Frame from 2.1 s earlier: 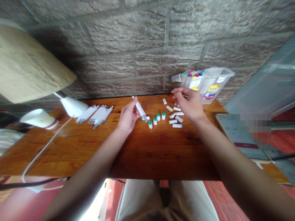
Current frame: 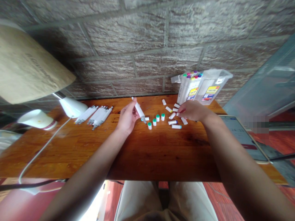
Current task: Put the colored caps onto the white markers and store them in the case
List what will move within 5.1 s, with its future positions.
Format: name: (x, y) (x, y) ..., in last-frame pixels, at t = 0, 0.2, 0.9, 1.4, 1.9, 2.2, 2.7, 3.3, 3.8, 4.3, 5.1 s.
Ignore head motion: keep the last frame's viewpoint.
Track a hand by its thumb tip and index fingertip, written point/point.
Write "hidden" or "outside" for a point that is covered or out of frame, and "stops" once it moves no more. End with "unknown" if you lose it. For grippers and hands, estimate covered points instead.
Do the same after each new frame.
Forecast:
white cap with green end: (163, 117) (163, 117) (163, 117) (163, 117) (163, 117) (163, 117) (163, 117) (163, 117) (163, 117) (163, 117) (163, 107)
white cap with red end: (179, 114) (180, 116) (180, 116) (180, 116) (180, 116) (180, 116) (180, 119) stops
right hand: (180, 115)/(179, 117) (182, 110)/(181, 112) (184, 112)/(184, 113) (177, 108)/(177, 108) (180, 113)/(177, 112) (176, 112)/(172, 111) (178, 114)/(173, 115) (176, 115)/(172, 116) (176, 125)/(174, 125) (176, 123)/(174, 124) (164, 105)/(159, 105)

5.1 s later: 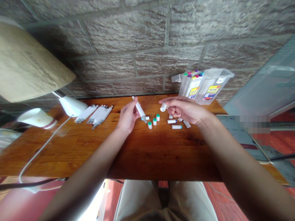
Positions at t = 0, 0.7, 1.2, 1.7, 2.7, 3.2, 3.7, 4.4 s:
white cap with green end: (164, 107) (167, 108) (165, 111) (165, 112) (166, 111) (166, 108) (162, 116) (163, 117)
right hand: (164, 104)/(159, 104) (165, 105)/(160, 103) (164, 106)/(159, 106) (164, 108)/(158, 107) (163, 106)/(159, 106) (165, 104)/(164, 105) (162, 116)/(159, 114) (167, 113)/(164, 109)

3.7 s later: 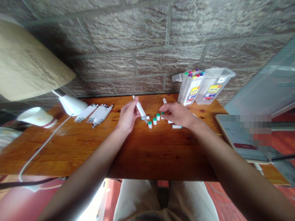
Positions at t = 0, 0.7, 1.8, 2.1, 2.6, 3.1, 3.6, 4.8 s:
white cap with pink end: hidden hidden hidden (169, 106) (165, 112) stops
right hand: (162, 116)/(159, 113) (168, 113)/(165, 108) unknown

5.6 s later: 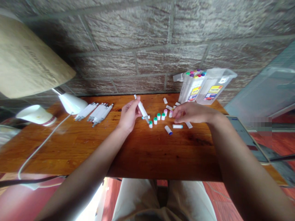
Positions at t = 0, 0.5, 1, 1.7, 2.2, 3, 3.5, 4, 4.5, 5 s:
white cap with dark blue end: (169, 130) (168, 133) (172, 127) (167, 124) stops
white cap with light blue end: (178, 126) (178, 126) (178, 126) (178, 126) (178, 126) (175, 117) (176, 117) (179, 116) stops
right hand: (175, 123)/(173, 120) (170, 140)/(164, 135) (173, 132)/(171, 129) (171, 128)/(168, 124) (180, 104)/(181, 106) (176, 118)/(177, 120) (177, 118)/(176, 119) (181, 120)/(177, 117) (174, 109)/(175, 109) (167, 128)/(163, 124)

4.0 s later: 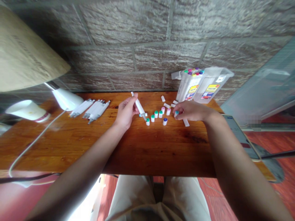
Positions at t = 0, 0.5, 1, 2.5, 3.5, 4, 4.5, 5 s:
white cap with green end: (160, 114) (160, 114) (160, 114) (160, 114) (160, 114) (160, 114) (160, 114) (165, 104)
white cap with dark blue end: (165, 122) (165, 122) (165, 120) (152, 131) stops
white cap with pale pink end: (168, 112) (168, 112) (168, 112) (168, 112) (171, 102) (168, 111) hidden hidden
right hand: (178, 118)/(174, 115) (172, 107)/(172, 107) (163, 125)/(160, 122) (165, 110)/(168, 108) (172, 99)/(171, 102) (163, 109)/(168, 111) (162, 116)/(160, 114) (164, 100)/(169, 107)

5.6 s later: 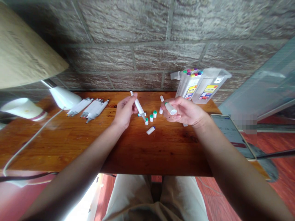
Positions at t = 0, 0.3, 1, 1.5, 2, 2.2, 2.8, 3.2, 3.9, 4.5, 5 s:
white marker: (139, 106) (139, 106) (139, 106) (139, 106) (139, 106) (139, 106) (139, 106) (142, 107) (140, 107) (143, 110) (146, 117)
white cap with green end: (171, 109) (170, 111) (160, 114) stops
white cap with dark blue end: (151, 130) (151, 130) (151, 130) (151, 130) (151, 130) (151, 130) (151, 130) (151, 130) (153, 132) (160, 100) (158, 101)
left hand: (139, 92)/(135, 105) (139, 92)/(136, 105) (139, 92)/(136, 105) (139, 92)/(136, 106) (139, 93)/(136, 106) (139, 93)/(136, 106) (139, 92)/(136, 106) (143, 95)/(141, 105) (140, 93)/(138, 105) (145, 96)/(144, 105) (151, 106)/(151, 111)
right hand: (166, 103)/(168, 108) (167, 106)/(168, 110) (161, 113)/(159, 114) (161, 116)/(158, 116) (163, 92)/(163, 100) (161, 92)/(163, 100) (159, 96)/(172, 103) (156, 105)/(163, 111) (154, 139)/(151, 136) (158, 105)/(158, 107) (157, 104)/(163, 103)

